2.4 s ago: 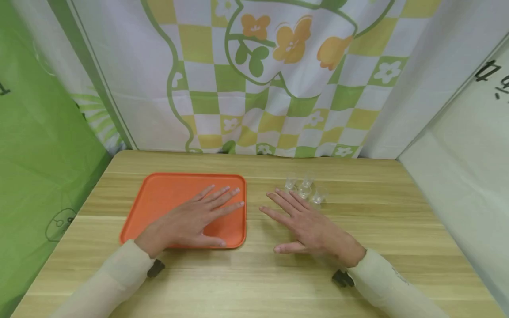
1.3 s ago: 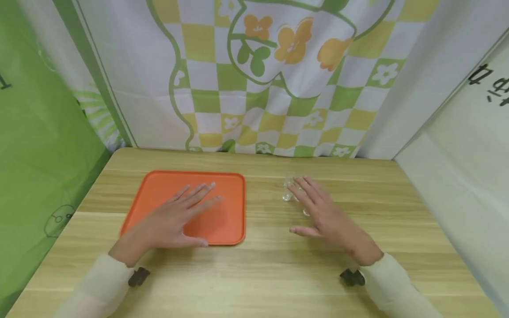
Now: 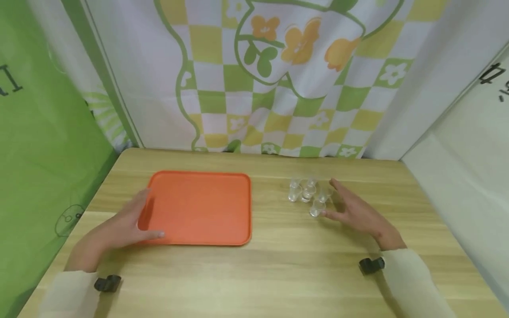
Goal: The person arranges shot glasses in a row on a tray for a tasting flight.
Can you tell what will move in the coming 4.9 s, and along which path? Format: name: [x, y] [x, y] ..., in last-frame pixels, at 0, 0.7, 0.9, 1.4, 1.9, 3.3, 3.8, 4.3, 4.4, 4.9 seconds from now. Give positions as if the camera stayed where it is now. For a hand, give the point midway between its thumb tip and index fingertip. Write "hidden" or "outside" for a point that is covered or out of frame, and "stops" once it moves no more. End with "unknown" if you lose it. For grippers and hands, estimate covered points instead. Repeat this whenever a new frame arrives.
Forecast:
clear shot glass: [323, 197] [323, 197] [323, 197] [324, 195] [325, 194] [325, 184] [302, 183] [265, 189] [259, 191] [231, 195]
left hand: [163, 209] [157, 214] stops
right hand: [330, 195] [329, 194] [330, 193] [328, 190] [327, 191] [329, 183] [304, 182] [269, 189] [263, 191] [233, 195]

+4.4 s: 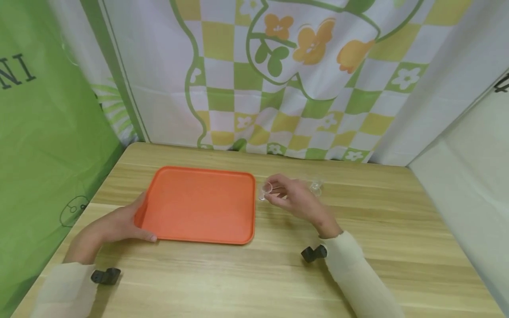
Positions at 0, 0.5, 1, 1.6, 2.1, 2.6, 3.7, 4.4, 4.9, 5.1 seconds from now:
clear shot glass: [265, 192] [236, 194] [215, 193] [186, 193] [174, 193] [166, 194] stops
right hand: [268, 192] [238, 194] [217, 193] [190, 193] [180, 193] [170, 192] [168, 191] [170, 188] [177, 184] [180, 186]

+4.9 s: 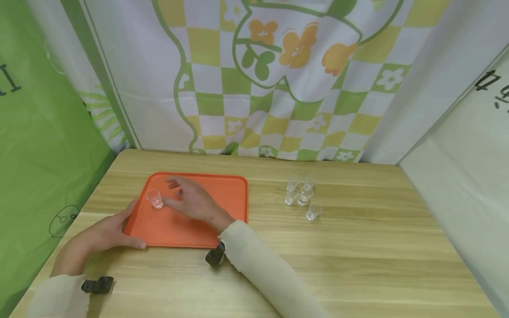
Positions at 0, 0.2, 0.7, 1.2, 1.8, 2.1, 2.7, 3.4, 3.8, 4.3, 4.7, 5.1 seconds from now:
clear shot glass: [313, 212] [313, 212] [313, 212] [313, 212] [313, 212] [313, 212] [313, 212] [313, 212] [313, 213] [311, 214] [303, 214] [295, 213]
right hand: [168, 190] [171, 191] [196, 201] [236, 206] [294, 201] [313, 195] [318, 202] [317, 208] [318, 210] [314, 211] [306, 212] [298, 209]

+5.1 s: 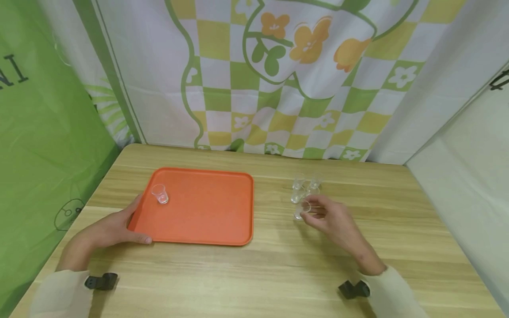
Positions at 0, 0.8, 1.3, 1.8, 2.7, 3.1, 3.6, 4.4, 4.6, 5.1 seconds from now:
clear shot glass: [302, 211] [271, 209] [250, 203] [227, 201] [202, 198] [194, 195] [183, 195] [175, 194] stops
right hand: [305, 208] [274, 205] [251, 201] [229, 200] [203, 195] [195, 194] [187, 194] [178, 192] stops

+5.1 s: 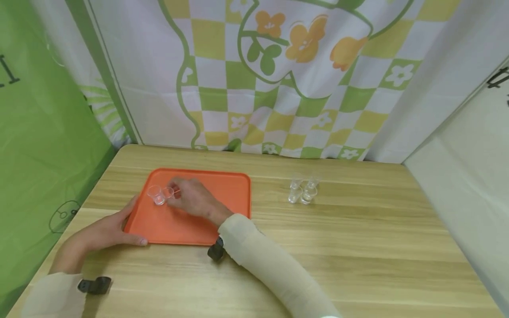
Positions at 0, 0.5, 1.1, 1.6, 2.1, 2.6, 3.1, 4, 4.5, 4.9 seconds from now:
right hand: [172, 195] [172, 195] [173, 195] [178, 195] [187, 193] [201, 191] [222, 190] [269, 189] [296, 188] [310, 188]

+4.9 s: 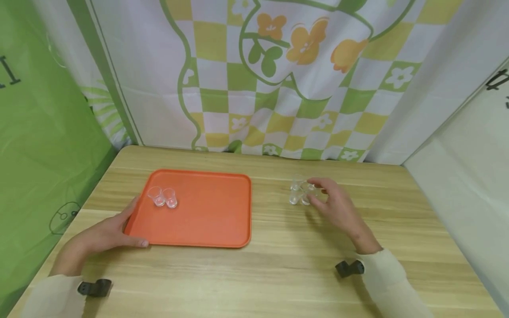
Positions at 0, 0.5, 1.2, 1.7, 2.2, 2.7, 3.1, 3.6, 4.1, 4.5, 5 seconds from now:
clear shot glass: [308, 197] [308, 197] [309, 197] [309, 197] [311, 198] [310, 201] [308, 202] [300, 204] [284, 204] [272, 203] [257, 204]
right hand: [311, 189] [312, 190] [313, 191] [314, 193] [315, 195] [314, 197] [312, 199] [303, 200] [287, 200] [275, 199] [259, 200]

